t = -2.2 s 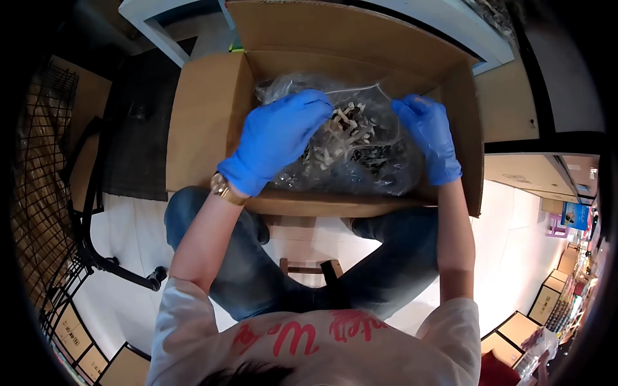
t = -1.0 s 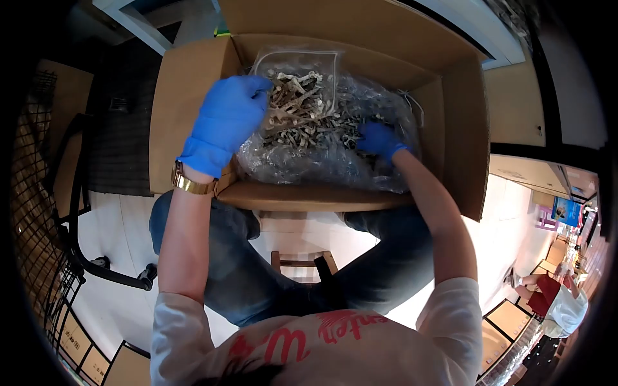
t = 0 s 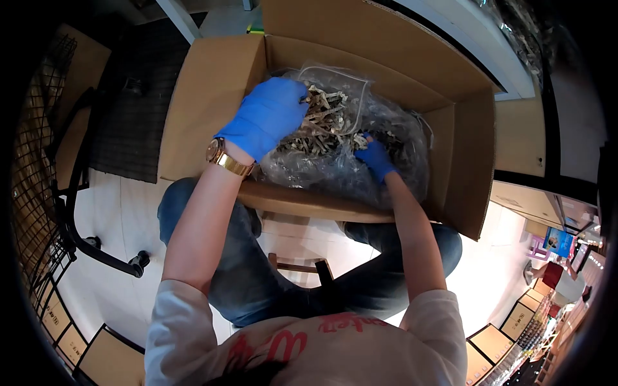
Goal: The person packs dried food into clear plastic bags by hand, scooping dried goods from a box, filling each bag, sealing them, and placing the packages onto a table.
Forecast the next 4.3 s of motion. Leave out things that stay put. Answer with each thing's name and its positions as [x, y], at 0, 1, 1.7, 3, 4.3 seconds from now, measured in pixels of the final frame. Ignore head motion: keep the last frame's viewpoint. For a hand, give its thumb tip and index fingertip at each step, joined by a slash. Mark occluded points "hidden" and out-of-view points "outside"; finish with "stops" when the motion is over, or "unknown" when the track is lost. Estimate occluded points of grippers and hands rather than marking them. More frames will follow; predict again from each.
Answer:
clear zip bag of dried mushrooms: [328, 106] [356, 123] [342, 112] [330, 106] [342, 115]
handful of dried mushroom strips: [360, 142] [391, 105] hidden hidden hidden
left hand: [300, 102]/[299, 97] [346, 133]/[336, 87] [323, 117]/[314, 92] [301, 101]/[294, 95] [320, 107]/[331, 83]
right hand: [354, 153]/[359, 135] [391, 113]/[391, 85] [409, 118]/[406, 108] [339, 141]/[342, 134] [379, 113]/[380, 87]

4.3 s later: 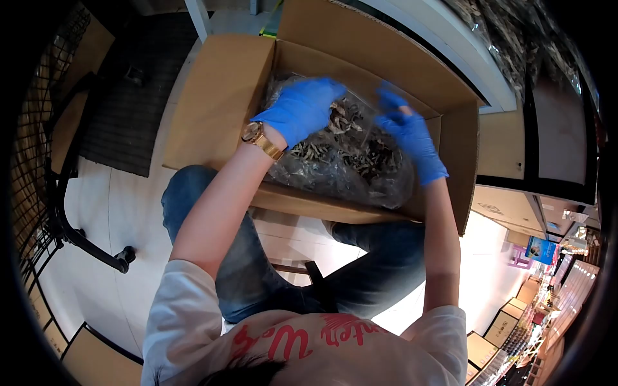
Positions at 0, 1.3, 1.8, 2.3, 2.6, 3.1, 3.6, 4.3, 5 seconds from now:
clear zip bag of dried mushrooms: [346, 118] [375, 146] [369, 139] [372, 142] [366, 150] [348, 149] [349, 141] [357, 146] [357, 105]
left hand: [327, 110]/[338, 89] [353, 128]/[364, 127] [348, 120]/[354, 118] [355, 125]/[365, 124] [348, 134]/[354, 130] [335, 139]/[344, 130] [334, 125]/[359, 103] [328, 138]/[347, 120] [370, 120]/[367, 123]
right hand: [378, 119]/[380, 96] [410, 128]/[410, 127] [412, 131]/[413, 130] [408, 130]/[410, 131] [381, 151]/[384, 128] [355, 169]/[345, 158] [363, 158]/[362, 143] [385, 144]/[384, 137] [349, 166]/[375, 109]

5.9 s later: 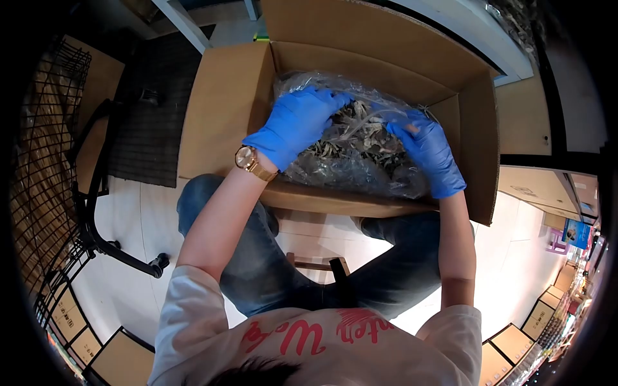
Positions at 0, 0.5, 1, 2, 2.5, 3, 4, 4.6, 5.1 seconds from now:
clear zip bag of dried mushrooms: [362, 124] [378, 119] [368, 110] [376, 116] [358, 129] [365, 148] [371, 155] [370, 153] [377, 138]
left hand: [329, 121]/[340, 106] [352, 120]/[360, 107] [341, 96]/[347, 83] [342, 112]/[337, 106] [323, 112]/[322, 101] [350, 147]/[355, 126] [359, 143]/[358, 136] [362, 135]/[358, 127] [377, 132]/[371, 91]
right hand: [394, 128]/[390, 119] [411, 120]/[403, 107] [396, 115]/[387, 100] [420, 120]/[420, 115] [407, 129]/[408, 120] [389, 142]/[381, 132] [386, 141]/[391, 138] [386, 140]/[389, 137] [403, 135]/[403, 128]

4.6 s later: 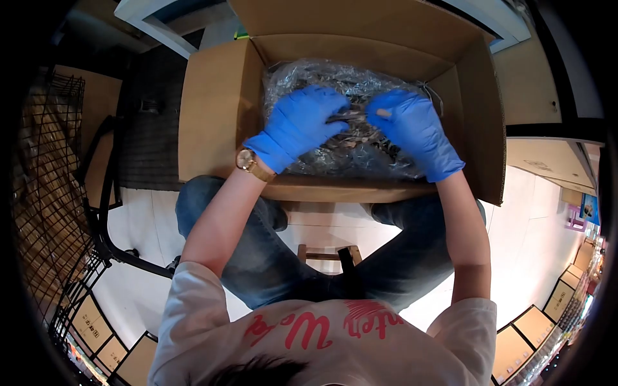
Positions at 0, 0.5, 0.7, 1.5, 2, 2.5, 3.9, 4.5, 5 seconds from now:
clear zip bag of dried mushrooms: [357, 135] [360, 118] [354, 116] [363, 132] [362, 143] [364, 148] [357, 109] [350, 96] [366, 95]
left hand: [345, 117]/[340, 110] [356, 112]/[346, 70] [353, 101]/[352, 91] [361, 113]/[361, 102] [362, 123]/[363, 114] [373, 131]/[369, 119] [336, 82]/[338, 73] [298, 57]/[300, 53] [287, 56]/[295, 49]
right hand: [374, 120]/[376, 117] [389, 112]/[388, 104] [381, 110]/[380, 106] [380, 105]/[377, 95] [365, 110]/[361, 96] [368, 115]/[365, 108] [406, 98]/[402, 85] [437, 77]/[433, 67] [461, 73]/[452, 40]

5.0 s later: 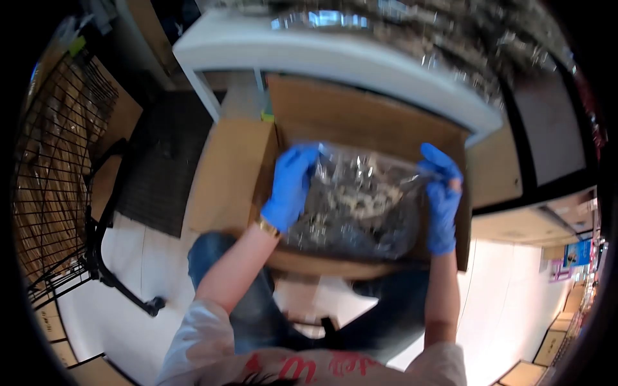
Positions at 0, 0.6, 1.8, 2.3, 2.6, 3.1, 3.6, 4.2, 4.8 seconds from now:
clear zip bag of dried mushrooms: [365, 193] [342, 192] [414, 156] hidden hidden hidden hidden hidden hidden
left hand: [313, 154]/[319, 149] [295, 145]/[298, 129] [306, 171]/[342, 150] [328, 171]/[355, 165] [334, 178]/[363, 175] [346, 185]/[369, 186] [355, 187]/[375, 189] [356, 185]/[374, 186] [364, 186]/[380, 189]
right hand: [430, 180]/[428, 153] [365, 205]/[370, 191] [422, 237]/[426, 214] unknown

